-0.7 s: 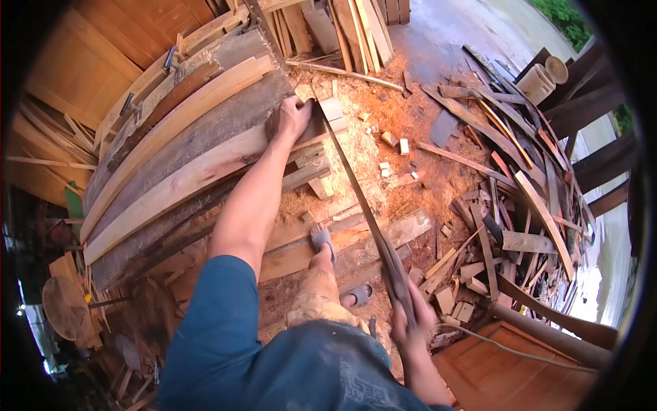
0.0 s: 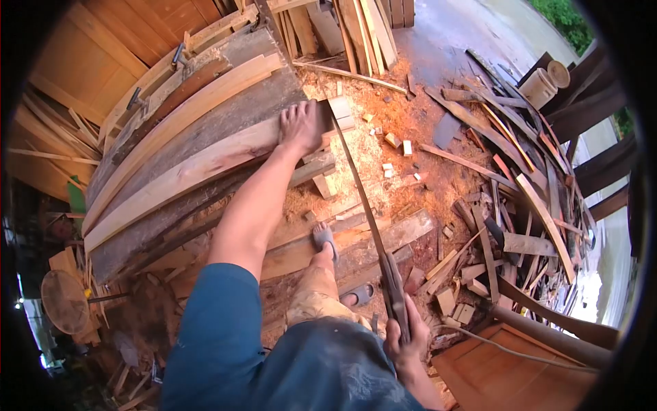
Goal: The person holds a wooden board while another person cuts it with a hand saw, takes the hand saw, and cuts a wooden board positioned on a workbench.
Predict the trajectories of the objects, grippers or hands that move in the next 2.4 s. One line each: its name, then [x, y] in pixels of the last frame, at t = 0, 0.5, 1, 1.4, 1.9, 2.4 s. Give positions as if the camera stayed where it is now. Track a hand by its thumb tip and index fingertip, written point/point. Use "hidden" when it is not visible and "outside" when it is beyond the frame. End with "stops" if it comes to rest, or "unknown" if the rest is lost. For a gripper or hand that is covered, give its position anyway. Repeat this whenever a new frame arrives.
hand saw with dark handle: [374, 226] [374, 228] [379, 236] [359, 181] [356, 164] [357, 165]
left hand: [315, 133]/[310, 101] [330, 138]/[309, 96] stops
right hand: [392, 317]/[405, 292] [393, 318]/[407, 296] [397, 335]/[411, 310] [376, 254]/[389, 231] [371, 235]/[387, 213] [370, 229]/[385, 206]

